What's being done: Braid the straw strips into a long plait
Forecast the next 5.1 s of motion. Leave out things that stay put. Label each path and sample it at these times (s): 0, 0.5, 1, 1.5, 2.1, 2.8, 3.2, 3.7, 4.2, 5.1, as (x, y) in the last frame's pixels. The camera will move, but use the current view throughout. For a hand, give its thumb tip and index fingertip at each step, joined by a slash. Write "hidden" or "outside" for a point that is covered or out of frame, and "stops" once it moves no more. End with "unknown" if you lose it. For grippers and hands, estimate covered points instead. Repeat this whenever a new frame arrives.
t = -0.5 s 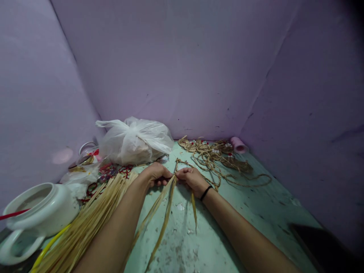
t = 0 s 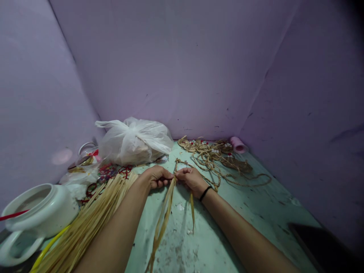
straw plait with loose ends: (174, 177) (176, 177) (176, 178) (176, 178) (176, 178) (172, 180) (172, 179) (172, 179) (175, 170) (175, 179)
left hand: (175, 178)/(172, 179) (179, 174)/(173, 178) (181, 174)/(173, 180) (177, 176)/(175, 179) (176, 178)/(171, 176) (173, 181)/(170, 180) (173, 178)/(171, 179) (169, 183)/(166, 186) unknown
right hand: (174, 174)/(176, 176) (174, 174)/(177, 174) (177, 175)/(177, 176) (177, 178)/(179, 178) (179, 177)/(183, 180) (172, 185)/(172, 188) (174, 179)/(172, 179) (174, 180)/(174, 183) (176, 180)/(178, 182) (179, 181)/(180, 184)

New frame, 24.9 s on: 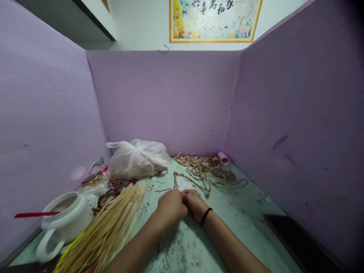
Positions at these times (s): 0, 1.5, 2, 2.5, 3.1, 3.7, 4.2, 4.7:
straw plait with loose ends: (177, 188) (179, 197) (178, 196) (177, 195) (177, 195) (178, 197) stops
single flat straw strip: hidden hidden hidden (162, 185) (226, 216) hidden hidden (204, 229)
right hand: (180, 199)/(181, 199) (189, 183)/(191, 188) unknown

